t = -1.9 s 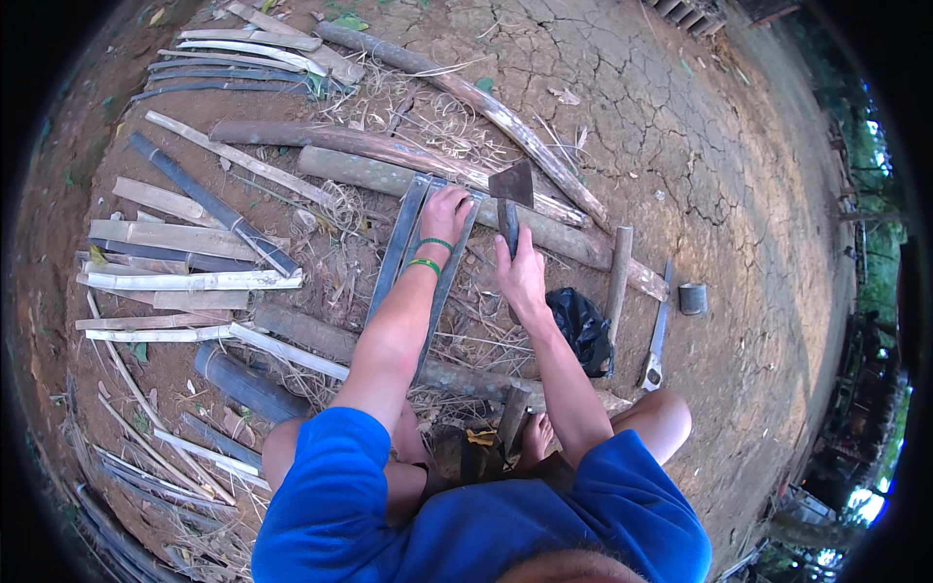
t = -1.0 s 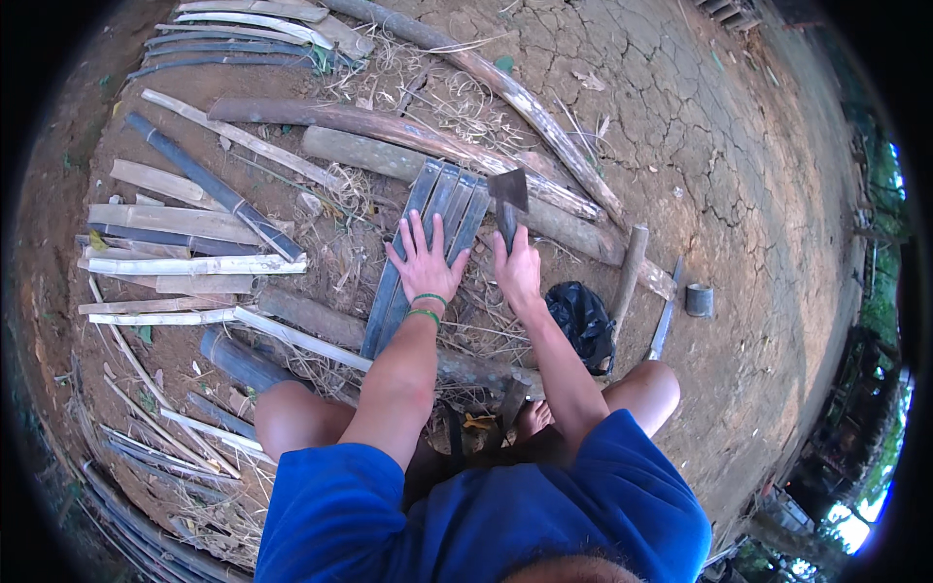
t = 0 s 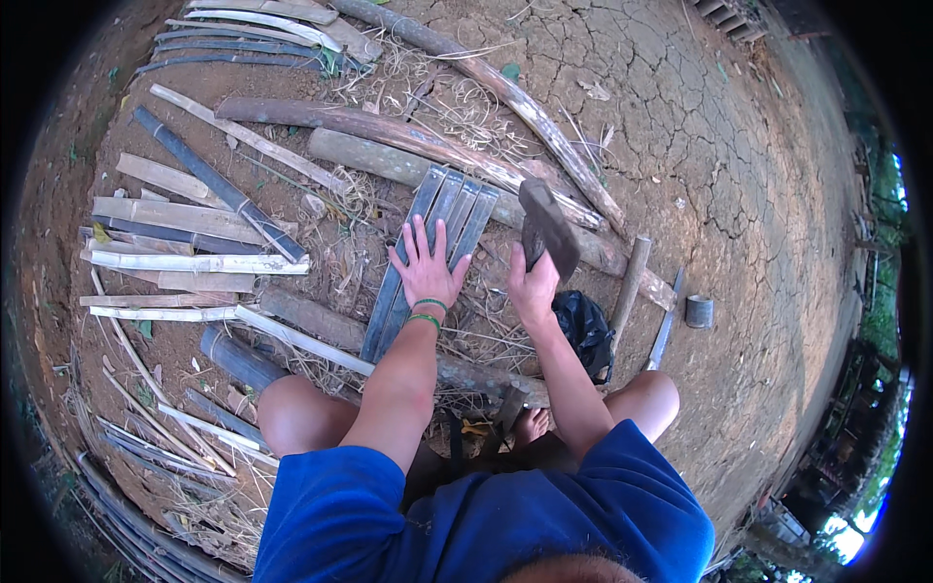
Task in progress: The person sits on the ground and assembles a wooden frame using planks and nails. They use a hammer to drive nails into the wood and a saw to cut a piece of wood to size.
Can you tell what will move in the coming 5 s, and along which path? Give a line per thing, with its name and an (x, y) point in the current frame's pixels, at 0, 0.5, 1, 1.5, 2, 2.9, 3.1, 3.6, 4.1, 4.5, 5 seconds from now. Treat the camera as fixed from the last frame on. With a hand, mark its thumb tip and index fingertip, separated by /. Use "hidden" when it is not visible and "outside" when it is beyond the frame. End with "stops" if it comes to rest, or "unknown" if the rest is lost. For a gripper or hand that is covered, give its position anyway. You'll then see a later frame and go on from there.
hatchet: (542, 230) (529, 217) (503, 219) (515, 205) (512, 207) (538, 291) (537, 290) (543, 295) stops
right hand: (510, 239)/(528, 226) (511, 234)/(529, 224) (505, 243)/(520, 239) (502, 235)/(518, 229) (502, 233)/(519, 229) (537, 314)/(556, 290) (535, 309)/(549, 294) (597, 343)/(600, 317) (637, 328)/(627, 326) (619, 306)/(625, 294) (591, 275)/(592, 258)

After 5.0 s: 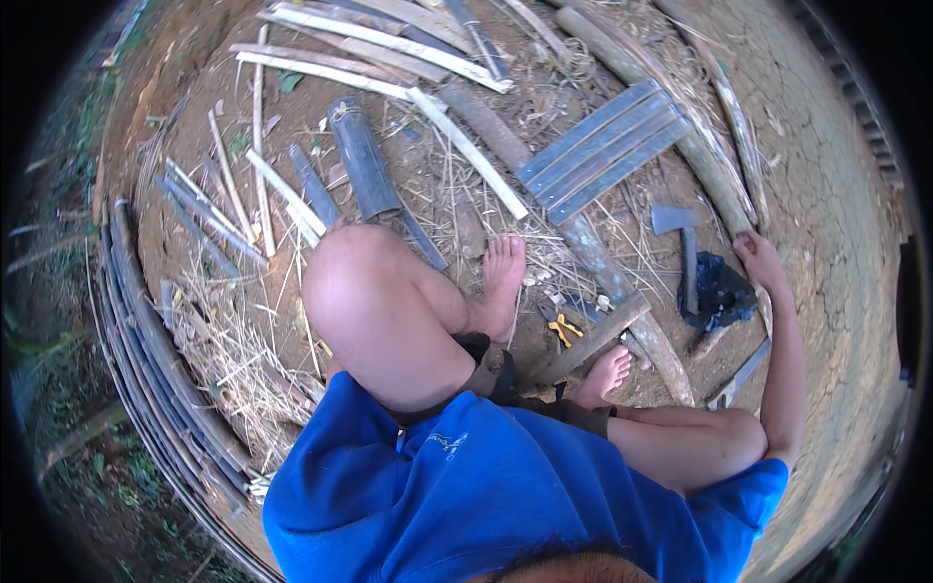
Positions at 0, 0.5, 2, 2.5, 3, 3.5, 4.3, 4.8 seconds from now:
dark bamboo slat: (313, 184) (303, 195) (659, 184) (654, 173) stops
left hand: (380, 271)/(351, 261) (364, 279)/(344, 275) (537, 257)/(532, 259) (558, 248)/(556, 249) stops
right hand: (736, 244)/(739, 234) (722, 241)/(725, 233) (637, 196)/(637, 194) (636, 191)/(636, 187) (636, 188)/(634, 186) (645, 182)/(651, 177) stops

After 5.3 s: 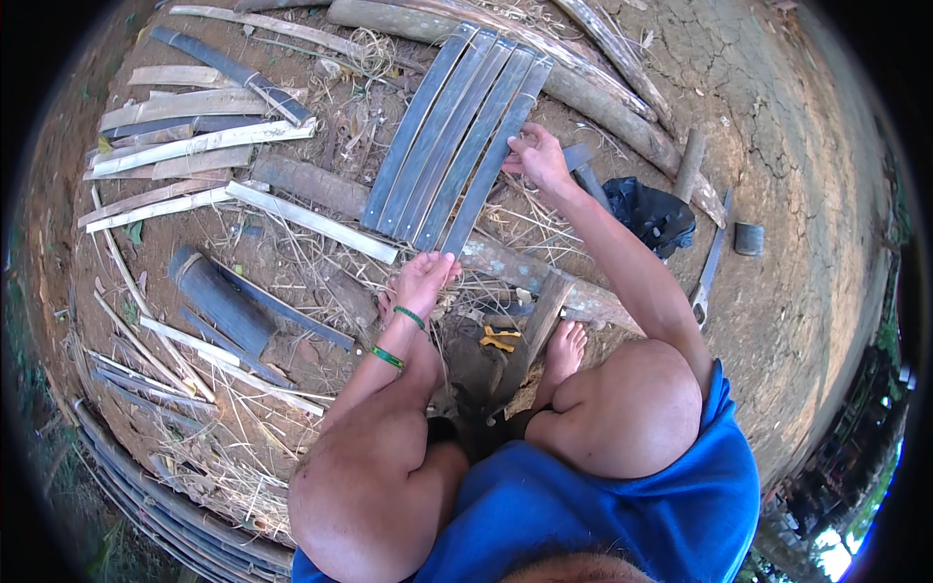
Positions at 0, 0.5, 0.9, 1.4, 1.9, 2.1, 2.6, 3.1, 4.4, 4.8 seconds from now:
right hand: (510, 137)/(516, 127) (510, 138)/(516, 127) (508, 138)/(514, 127) (508, 139)/(514, 127) (509, 139)/(513, 129) (508, 137)/(512, 128) (555, 241)/(553, 234) (579, 314)/(582, 275) (493, 154)/(490, 151) (498, 155)/(497, 153)

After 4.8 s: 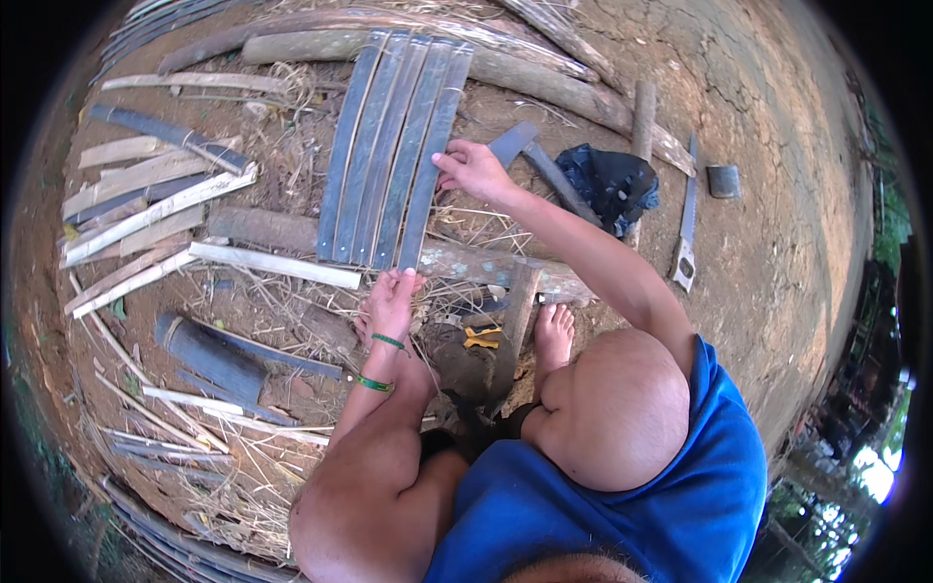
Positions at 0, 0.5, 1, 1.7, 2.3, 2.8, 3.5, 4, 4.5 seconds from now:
short thick wooden log: (641, 138) (641, 138) (669, 121) (500, 162) (498, 163) (493, 158) (497, 158) (488, 156) (490, 160)
left hand: (406, 271)/(407, 274) (414, 294)/(398, 311) (410, 253)/(407, 205) (358, 169)/(352, 109) (490, 237)/(454, 196) (491, 226)/(457, 210) (492, 227)/(463, 213) (477, 205)/(464, 196) (487, 197)/(475, 194)
right hand: (435, 155)/(435, 153) (636, 209)/(641, 196) (645, 172)/(652, 154) (463, 209)/(501, 198) (511, 219)/(530, 196) (539, 291)/(556, 251) stops

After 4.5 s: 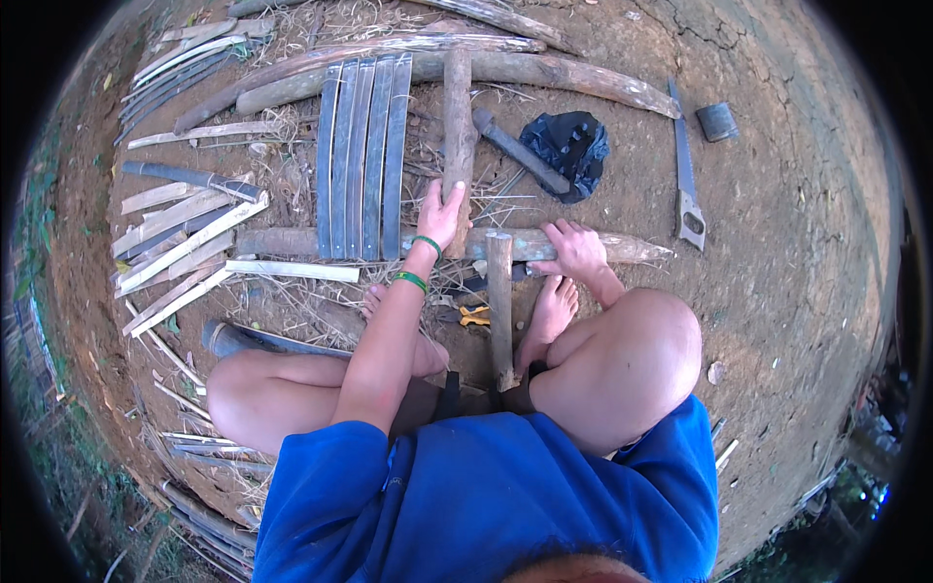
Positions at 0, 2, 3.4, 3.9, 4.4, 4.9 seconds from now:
left hand: (463, 183)/(458, 183) (479, 198)/(461, 204) (478, 190)/(449, 198) (474, 187)/(445, 196) (479, 182)/(447, 181) (464, 167)/(444, 175)
right hand: (535, 265)/(549, 228) (539, 273)/(548, 234) (535, 272)/(547, 228) (534, 266)/(542, 227) (631, 200)/(643, 184) (568, 218)/(574, 184)

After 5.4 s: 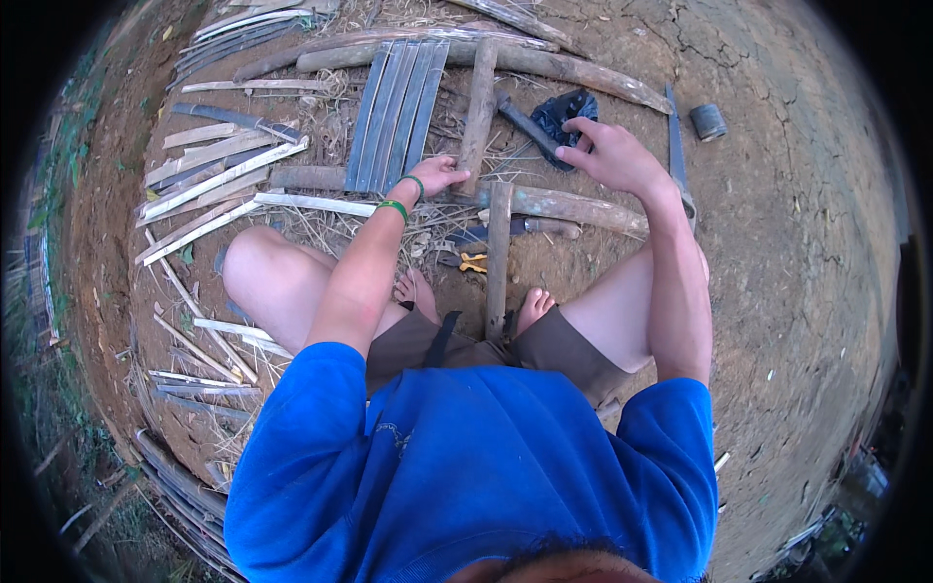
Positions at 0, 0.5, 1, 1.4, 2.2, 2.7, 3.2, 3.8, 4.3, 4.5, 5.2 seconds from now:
short wooden log: (497, 259) (497, 259) (538, 169) (637, 90) (577, 139) stops
left hand: (467, 171)/(450, 162) (477, 156)/(449, 156) (479, 156)/(461, 157) (474, 157)/(454, 156) (472, 155)/(455, 158) (473, 156)/(454, 158) (473, 155)/(453, 156) (472, 155)/(451, 155) (488, 164)/(476, 153) (491, 164)/(476, 147) (483, 155)/(464, 140)
right hand: (562, 150)/(568, 129) (513, 258)/(538, 253) (522, 165)/(539, 160) (634, 75)/(643, 81) (575, 119)/(587, 123) (577, 124)/(585, 124) (578, 120)/(587, 125) (581, 121)/(584, 131) (575, 118)/(591, 131) stops

